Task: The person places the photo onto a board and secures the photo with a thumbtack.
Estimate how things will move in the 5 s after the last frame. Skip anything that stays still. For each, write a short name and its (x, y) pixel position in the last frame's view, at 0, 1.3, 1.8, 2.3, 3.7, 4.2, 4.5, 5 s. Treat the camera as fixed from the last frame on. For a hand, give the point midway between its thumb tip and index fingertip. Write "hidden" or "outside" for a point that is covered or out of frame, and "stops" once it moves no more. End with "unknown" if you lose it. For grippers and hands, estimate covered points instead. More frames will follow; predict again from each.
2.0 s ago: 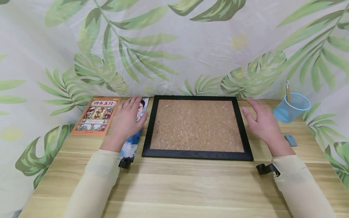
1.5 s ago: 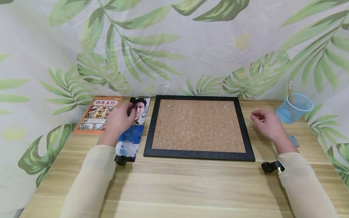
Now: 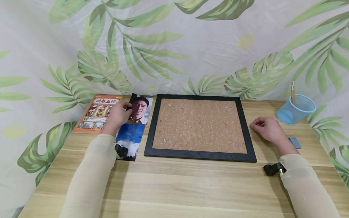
portrait photo of a man: (140, 109) (163, 114) (176, 119) (179, 122) stops
small metal thumbtack: hidden (239, 117) (228, 116) (217, 115) (184, 108) (180, 107) (180, 107) hidden
left hand: (127, 108) (149, 112) (163, 115) (167, 119) (169, 121) stops
right hand: (244, 125) (233, 117) (221, 117) (210, 116) (178, 108) (175, 107) (174, 107) (177, 108)

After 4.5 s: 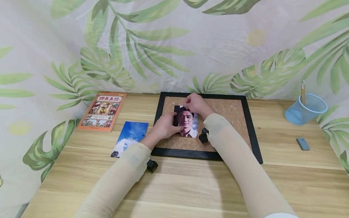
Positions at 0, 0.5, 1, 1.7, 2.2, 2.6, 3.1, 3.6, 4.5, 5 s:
portrait photo of a man: (185, 122) (185, 121) (185, 120) (186, 122) (186, 122) (196, 122) stops
left hand: (174, 120) (174, 119) (174, 120) (174, 120) (173, 119) (168, 116) (158, 116) (136, 123) (122, 132) (121, 131)
right hand: (178, 106) (181, 106) (182, 106) (181, 106) (182, 107) (189, 108) (204, 112) (227, 119) (254, 130) (253, 128)

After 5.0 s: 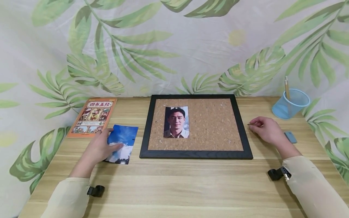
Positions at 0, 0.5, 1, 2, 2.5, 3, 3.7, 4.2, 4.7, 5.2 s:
blue sky photo: (122, 145) (121, 144) (119, 142) (145, 130) (173, 123) (191, 122) (207, 121) stops
small metal thumbtack: (248, 125) (247, 125) (248, 125) (246, 121) (242, 119) (235, 117) (223, 112) (216, 109) (209, 107) (207, 107)
left hand: (112, 136) (110, 132) (107, 130) (131, 120) (157, 116) (178, 114) (194, 114) (196, 114) stops
right hand: (242, 125) (241, 124) (241, 124) (239, 122) (235, 120) (228, 117) (216, 113) (209, 110) (202, 107) (200, 107)

